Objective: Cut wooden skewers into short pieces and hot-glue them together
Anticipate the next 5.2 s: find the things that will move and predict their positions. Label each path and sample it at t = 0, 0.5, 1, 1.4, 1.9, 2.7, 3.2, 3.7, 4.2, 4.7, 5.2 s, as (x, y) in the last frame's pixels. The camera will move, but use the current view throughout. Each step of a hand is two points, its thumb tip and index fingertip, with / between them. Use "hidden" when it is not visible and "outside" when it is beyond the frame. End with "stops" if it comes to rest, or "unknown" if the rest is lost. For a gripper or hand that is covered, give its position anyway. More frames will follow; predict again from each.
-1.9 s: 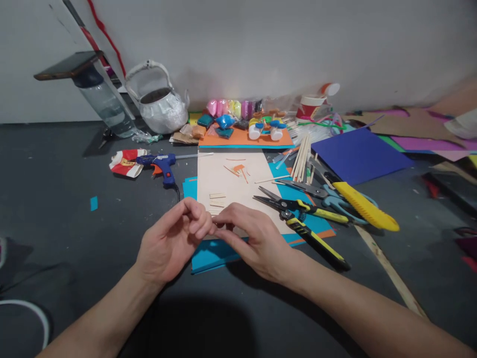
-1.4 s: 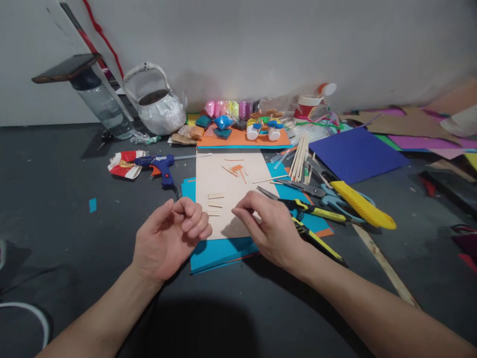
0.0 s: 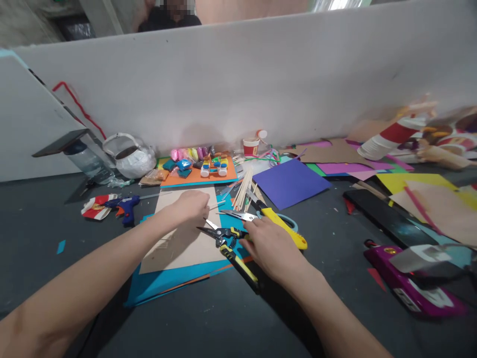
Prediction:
black and yellow snips: (225, 242) (227, 240) (212, 244) (203, 265) (205, 269) (208, 268) (209, 268) (208, 272) (206, 269) (213, 257) (208, 271)
wooden skewer: (216, 206) (149, 207) (132, 233) (142, 241) (151, 243) (161, 248) (163, 247) (161, 246) (158, 246) stops
left hand: (215, 206)/(213, 199) (165, 210)/(167, 214) (143, 229)/(142, 231) (150, 238)/(146, 240) (157, 238)/(154, 242) (169, 249)/(163, 243) (169, 248)/(163, 241) (172, 245)/(166, 246) (165, 243)/(155, 241) (163, 243)/(156, 243) unknown
right hand: (242, 238)/(245, 234) (239, 261)/(237, 241) (209, 264)/(202, 232) (204, 281)/(193, 256) (206, 287)/(194, 262) (212, 277)/(199, 261) (212, 274)/(202, 257) (212, 275)/(200, 263) (208, 278)/(198, 261) (210, 270)/(204, 259) (211, 277)/(201, 264)

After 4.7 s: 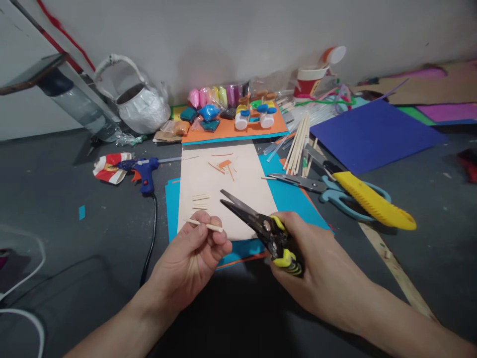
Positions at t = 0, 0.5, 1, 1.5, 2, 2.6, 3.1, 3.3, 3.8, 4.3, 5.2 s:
black and yellow snips: (274, 237) (269, 254) (268, 252) (269, 249) (269, 253) (275, 238) (272, 233) (277, 231) (276, 240) (273, 247) (267, 261)
wooden skewer: (204, 225) (204, 224) (203, 224) (203, 221) (203, 223) (201, 221) (216, 209) (221, 201) (226, 225) (185, 218) (198, 232)
right hand: (278, 256)/(269, 242) (279, 264)/(265, 249) (278, 266)/(264, 249) (276, 259)/(265, 243) (276, 261)/(265, 249) (276, 251)/(270, 236) (273, 246)/(273, 232) (275, 243)/(277, 231) (272, 253)/(271, 242) (271, 262)/(266, 246) (273, 274)/(263, 263)

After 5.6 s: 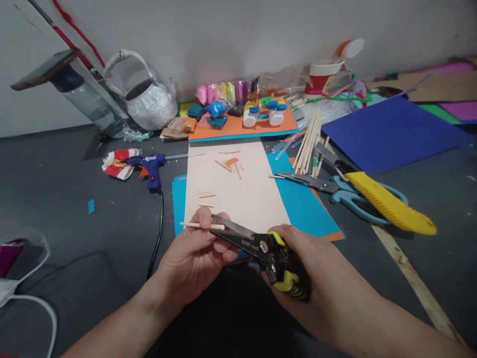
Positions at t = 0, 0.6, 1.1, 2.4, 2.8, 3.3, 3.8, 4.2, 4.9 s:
black and yellow snips: (274, 259) (274, 258) (275, 260) (277, 259) (274, 257) (276, 258) (276, 257) (276, 258) (278, 249)
left hand: (222, 230)/(207, 227) (219, 220)/(215, 230) (217, 224)/(213, 235) (218, 222)/(213, 231) (216, 222)/(208, 224) (215, 221)/(210, 228) (218, 221)/(212, 228) (219, 221)/(215, 229) (217, 222)/(213, 225)
right hand: (279, 274)/(269, 255) (281, 274)/(270, 257) (284, 269)/(274, 258) (286, 272)/(277, 262) (278, 273)/(273, 260) (278, 274)/(272, 262) (287, 271)/(276, 259) (285, 266)/(276, 256) (279, 261)/(276, 253)

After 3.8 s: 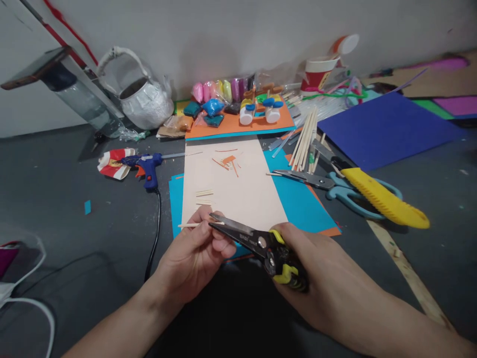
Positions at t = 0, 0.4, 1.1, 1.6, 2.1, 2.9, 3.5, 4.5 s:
black and yellow snips: (274, 254) (274, 255) (276, 245) (280, 239) (281, 238) (280, 252) (281, 252) (275, 254)
wooden skewer: (201, 225) (203, 225) (201, 223) (214, 217) (226, 192) (237, 198) (247, 202) (247, 204)
left hand: (214, 219)/(209, 225) (215, 219)/(211, 227) (213, 220)/(209, 223) (226, 215)/(229, 235) (224, 214)/(231, 222) (230, 226)/(223, 230) (215, 211)/(222, 223) (226, 220)/(226, 234)
right hand: (284, 267)/(273, 255) (282, 262)/(273, 253) (277, 257)/(273, 249) (272, 251)/(276, 242) (274, 249)/(279, 243) (279, 275)/(267, 259) (281, 283)/(263, 264) (278, 290)/(255, 262)

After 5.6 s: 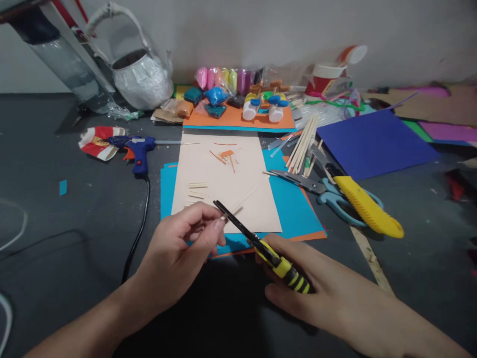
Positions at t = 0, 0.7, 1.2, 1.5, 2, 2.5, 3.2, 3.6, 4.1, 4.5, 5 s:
wooden skewer: (242, 201) (242, 200) (245, 201) (246, 202) (248, 199) (250, 195) (243, 195) (240, 200) (241, 205) stops
left hand: (222, 221)/(224, 234) (220, 220)/(220, 240) (217, 211)/(219, 230) (208, 208)/(212, 213) (219, 220)/(219, 233) (188, 194)/(193, 196) (220, 217)/(221, 217) (218, 216)/(222, 219) (214, 222)/(218, 231) (217, 224)/(220, 230) (214, 224)/(214, 241)
right hand: (266, 284)/(256, 270) (264, 286)/(254, 268) (267, 284)/(259, 269) (267, 278)/(260, 264) (269, 280)/(261, 267) (267, 275)/(259, 266) (257, 270)/(250, 267) (259, 282)/(252, 275) (261, 296)/(243, 275) (259, 290)/(251, 280) (261, 289)/(259, 288)

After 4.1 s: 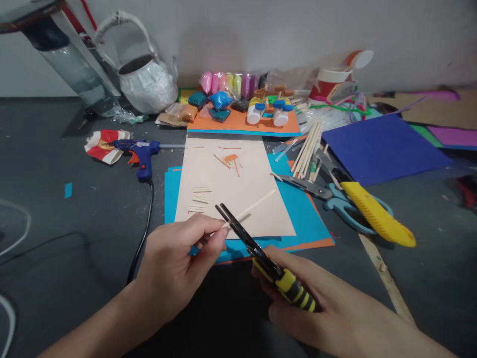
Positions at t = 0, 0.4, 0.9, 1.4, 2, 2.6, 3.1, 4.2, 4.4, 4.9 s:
black and yellow snips: (265, 265) (266, 266) (265, 268) (266, 269) (268, 274) stops
left hand: (218, 229)/(223, 238) (221, 231)/(224, 238) (219, 231)/(218, 249) (217, 232)/(218, 250) (220, 234)/(222, 259) (220, 236)/(224, 258) (218, 236)/(221, 250) (220, 236)/(223, 259) (220, 236)/(226, 267) (220, 238)/(224, 254)
right hand: (267, 308)/(248, 285) (265, 301)/(256, 290) (267, 300)/(265, 299) (262, 302)/(263, 295) (269, 303)/(259, 294) (269, 311)/(268, 300) (270, 307)/(269, 297) (268, 308)/(258, 290) (272, 305)/(261, 297) (272, 312)/(255, 289)

